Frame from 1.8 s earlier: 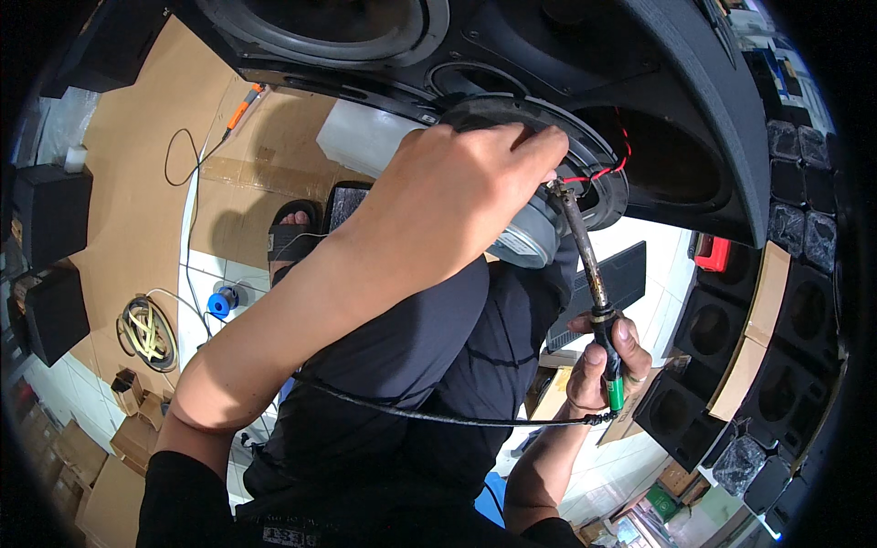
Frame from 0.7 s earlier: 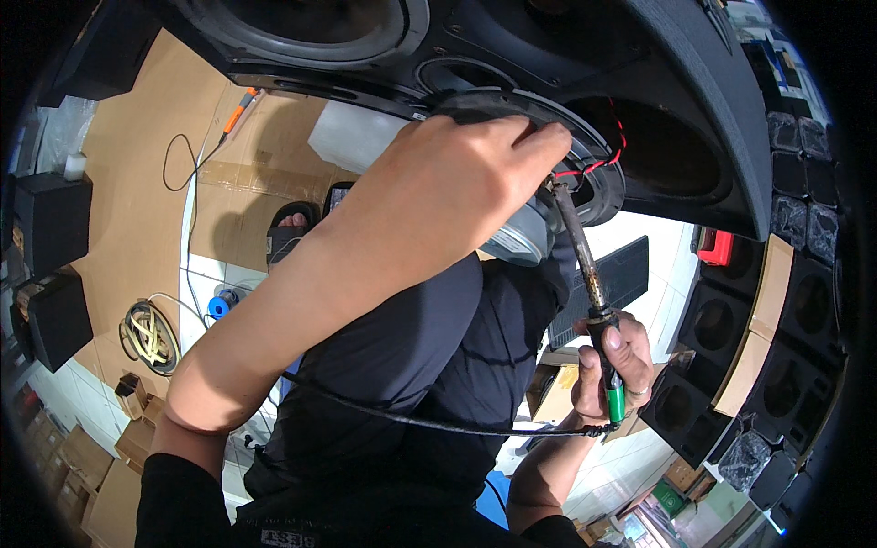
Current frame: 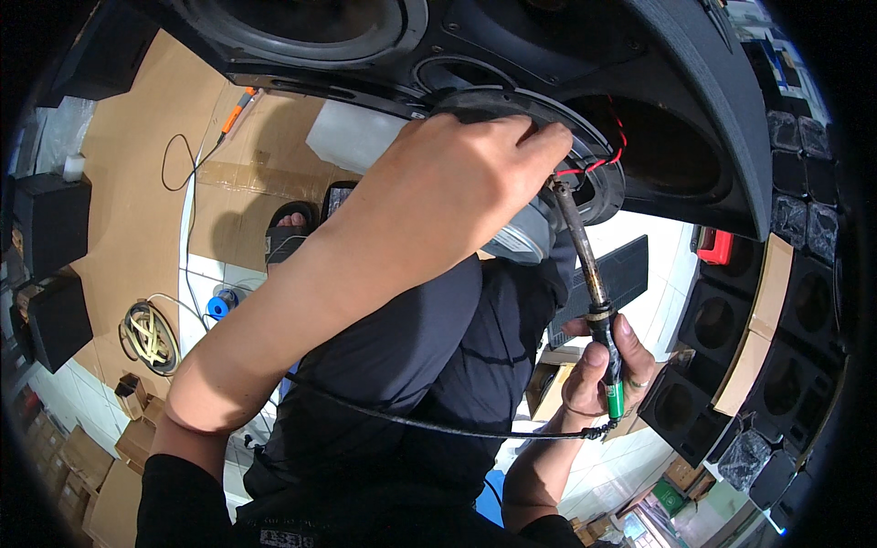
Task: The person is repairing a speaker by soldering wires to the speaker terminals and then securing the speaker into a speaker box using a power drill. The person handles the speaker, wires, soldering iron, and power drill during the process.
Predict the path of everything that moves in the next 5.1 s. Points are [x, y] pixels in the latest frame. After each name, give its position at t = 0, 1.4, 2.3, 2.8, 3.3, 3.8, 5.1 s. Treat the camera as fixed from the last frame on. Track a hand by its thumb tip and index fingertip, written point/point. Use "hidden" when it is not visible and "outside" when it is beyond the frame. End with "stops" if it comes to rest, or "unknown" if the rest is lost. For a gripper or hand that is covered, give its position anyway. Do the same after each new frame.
soldering iron with black and green handle: [598, 301] [230, 327] [199, 285] [226, 157] hidden hidden hidden
round black speaker driver with red wires: [545, 178] [545, 178] [545, 178] [545, 178] [545, 178] [545, 178] [532, 164]
left hand: [533, 167]/[533, 151] [213, 260]/[210, 259] [200, 355]/[215, 317] [224, 169]/[220, 168] [338, 103]/[334, 100] [309, 206]/[307, 187] [523, 218]/[479, 169]
right hand: [591, 350]/[619, 315] [261, 400]/[221, 377] [232, 357]/[185, 296] [379, 339]/[346, 301] [389, 340]/[357, 297] [612, 235]/[621, 201] [477, 195]/[601, 215]

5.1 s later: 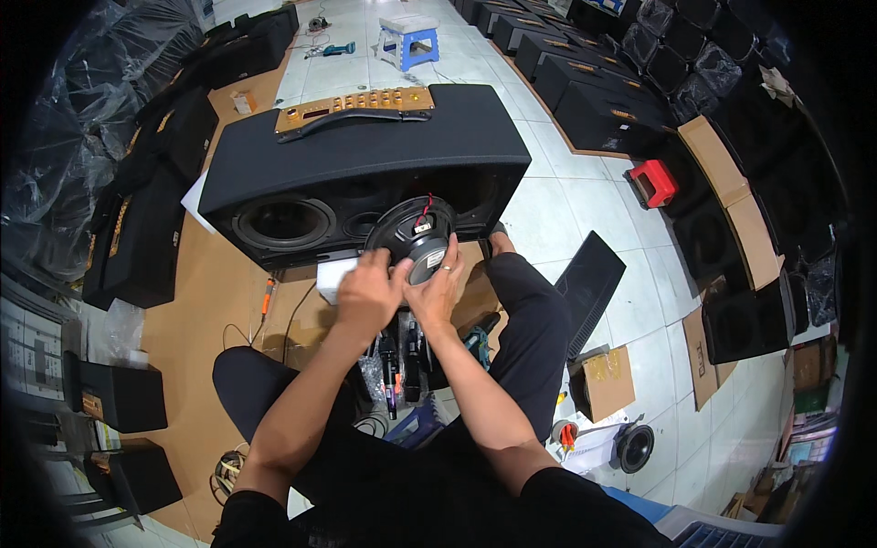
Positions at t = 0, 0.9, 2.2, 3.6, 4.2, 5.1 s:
round black speaker driver with red wires: [415, 238] [453, 258] [451, 210] [451, 196] stops
left hand: [408, 258]/[387, 253] [401, 207]/[422, 225] [414, 244]/[393, 245] [421, 227]/[424, 239] [421, 223]/[425, 231] [409, 261]/[398, 273]
right hand: [404, 270]/[464, 236] [472, 238]/[451, 244] [484, 234]/[491, 216] [485, 217]/[486, 218] [463, 221]/[465, 225] [497, 325]/[501, 328]

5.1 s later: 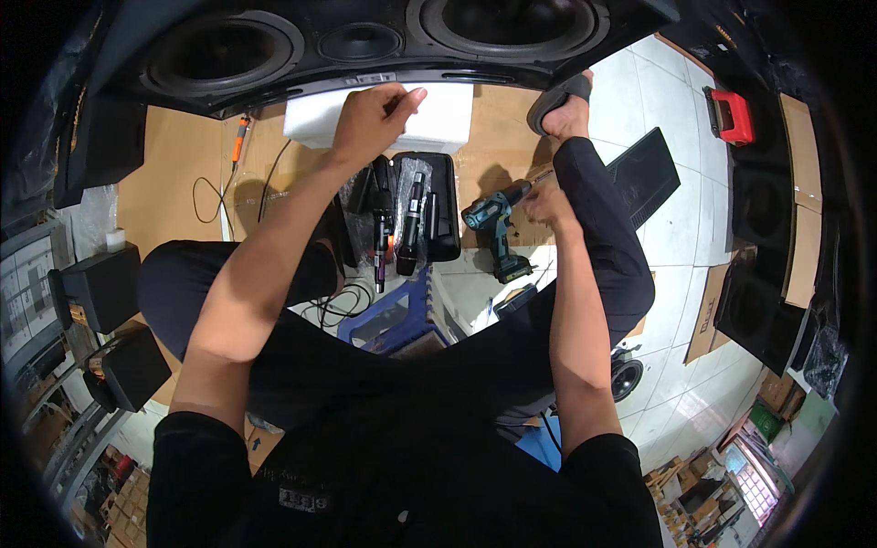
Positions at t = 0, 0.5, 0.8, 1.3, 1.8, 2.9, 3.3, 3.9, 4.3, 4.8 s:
teal cordless drill: [493, 216] [493, 216] [493, 216] [493, 216] [493, 216] [678, 345] [588, 292] [569, 265] [555, 243] [540, 217]
small bunch of dark screws: [533, 219] [533, 219] [533, 219] [526, 216] [511, 243] [453, 114] [467, 89] hidden hidden hidden
left hand: [418, 103]/[399, 117] [416, 238]/[410, 235] [476, 240]/[475, 238] [465, 268]/[460, 267] [488, 238]/[493, 254] [459, 90]/[487, 85] [477, 49]/[492, 63] [494, 64]/[504, 82] [510, 70]/[517, 85] [524, 68]/[536, 75]
right hand: [523, 200]/[527, 203] [612, 166]/[606, 167] [590, 254]/[593, 245] [511, 231]/[514, 213] [515, 241]/[514, 234] [644, 325]/[666, 300] [559, 312]/[560, 239] [541, 283]/[537, 238] [533, 255]/[529, 213] [521, 222]/[522, 186]

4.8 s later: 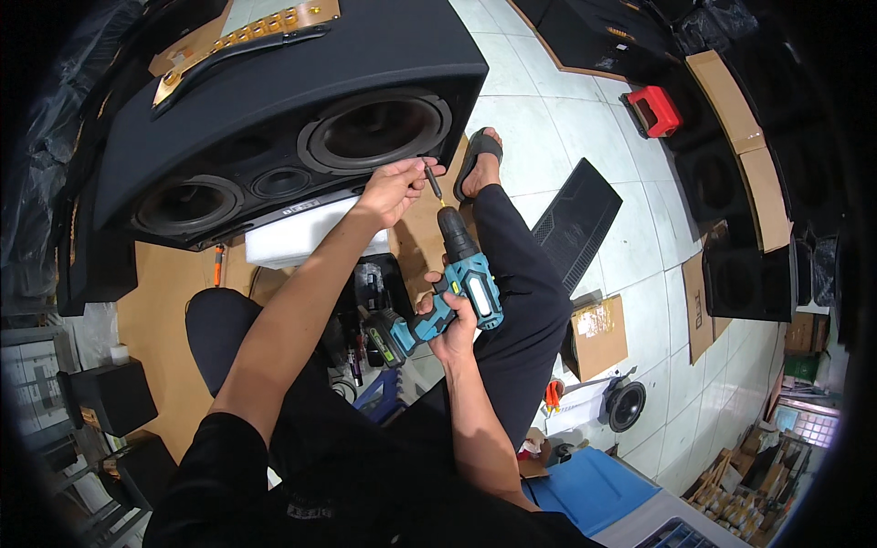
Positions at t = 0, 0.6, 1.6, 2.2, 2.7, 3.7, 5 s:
teal cordless drill: [466, 286] [460, 281] [489, 295] [462, 267] [450, 282] [437, 287] [437, 287]
left hand: [422, 161]/[436, 162] [417, 157]/[431, 157] [408, 177]/[422, 185] [376, 222]/[392, 219] [307, 200]/[323, 206] [286, 217]/[292, 223] [408, 225]/[417, 228]
right hand: [447, 295]/[446, 264] [436, 287]/[431, 272] [472, 296]/[461, 271] [461, 249]/[465, 241] [452, 272]/[459, 267] [469, 80]/[477, 55] [422, 207]/[425, 200]

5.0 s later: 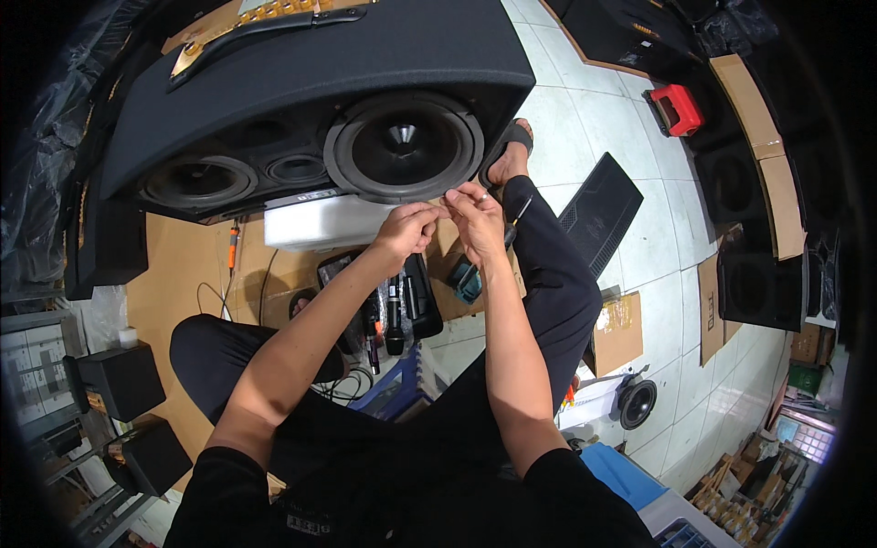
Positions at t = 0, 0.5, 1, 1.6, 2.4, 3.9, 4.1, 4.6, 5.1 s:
round black speaker driver with red wires: [403, 145] [403, 145] [403, 145] [381, 149] [375, 138] [385, 130] stops
left hand: [437, 212]/[446, 215] [433, 214]/[442, 218] [406, 209]/[419, 216] [387, 207]/[359, 217] [379, 178]/[360, 190] [389, 163]/[397, 174] [389, 162]/[396, 173] [374, 163]/[398, 165] [380, 168]/[396, 168]
right hand: [453, 194]/[456, 188] [454, 191]/[465, 181] [463, 198]/[471, 186] [452, 187]/[470, 184] [445, 169]/[462, 171] [457, 150]/[463, 159] [457, 152]/[462, 156] [395, 187]/[398, 178] [392, 188]/[395, 181]

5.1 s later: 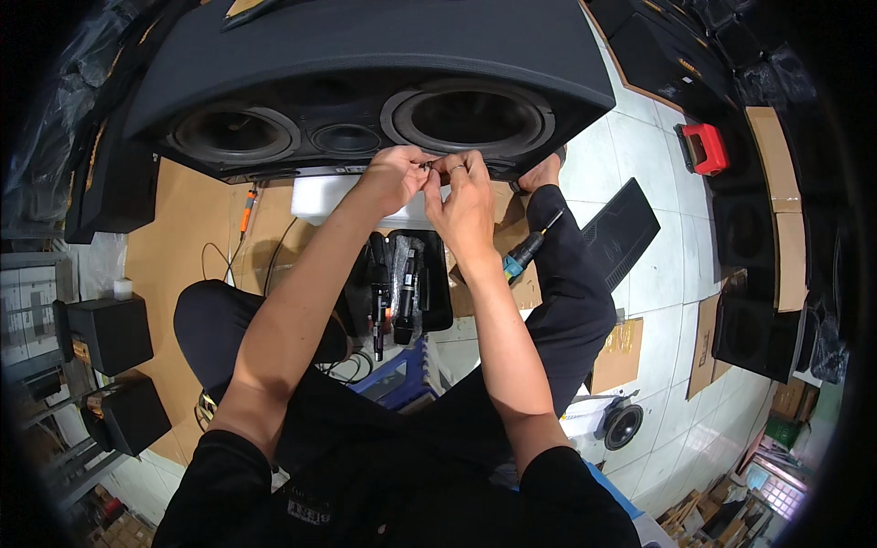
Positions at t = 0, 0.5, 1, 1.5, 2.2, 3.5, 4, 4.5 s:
round black speaker driver with red wires: [466, 118] [463, 118] [456, 119] [453, 112] [454, 112] [486, 115] stops
teal cordless drill: [511, 267] [511, 267] [511, 267] [509, 276] [555, 306] [420, 296] [420, 301] [413, 288]
left hand: [425, 154]/[439, 157] [437, 149]/[442, 160] [430, 149]/[441, 160] [432, 146]/[442, 160] [433, 143]/[437, 152] [442, 143]/[466, 157] [449, 140]/[466, 154] [453, 147]/[464, 156]
right hand: [438, 177]/[443, 170] [572, 199]/[572, 197] [565, 206]/[563, 205] [492, 277]/[499, 264] [506, 292]/[524, 273] [461, 280]/[484, 244] [448, 289]/[479, 248] [447, 276]/[476, 233]

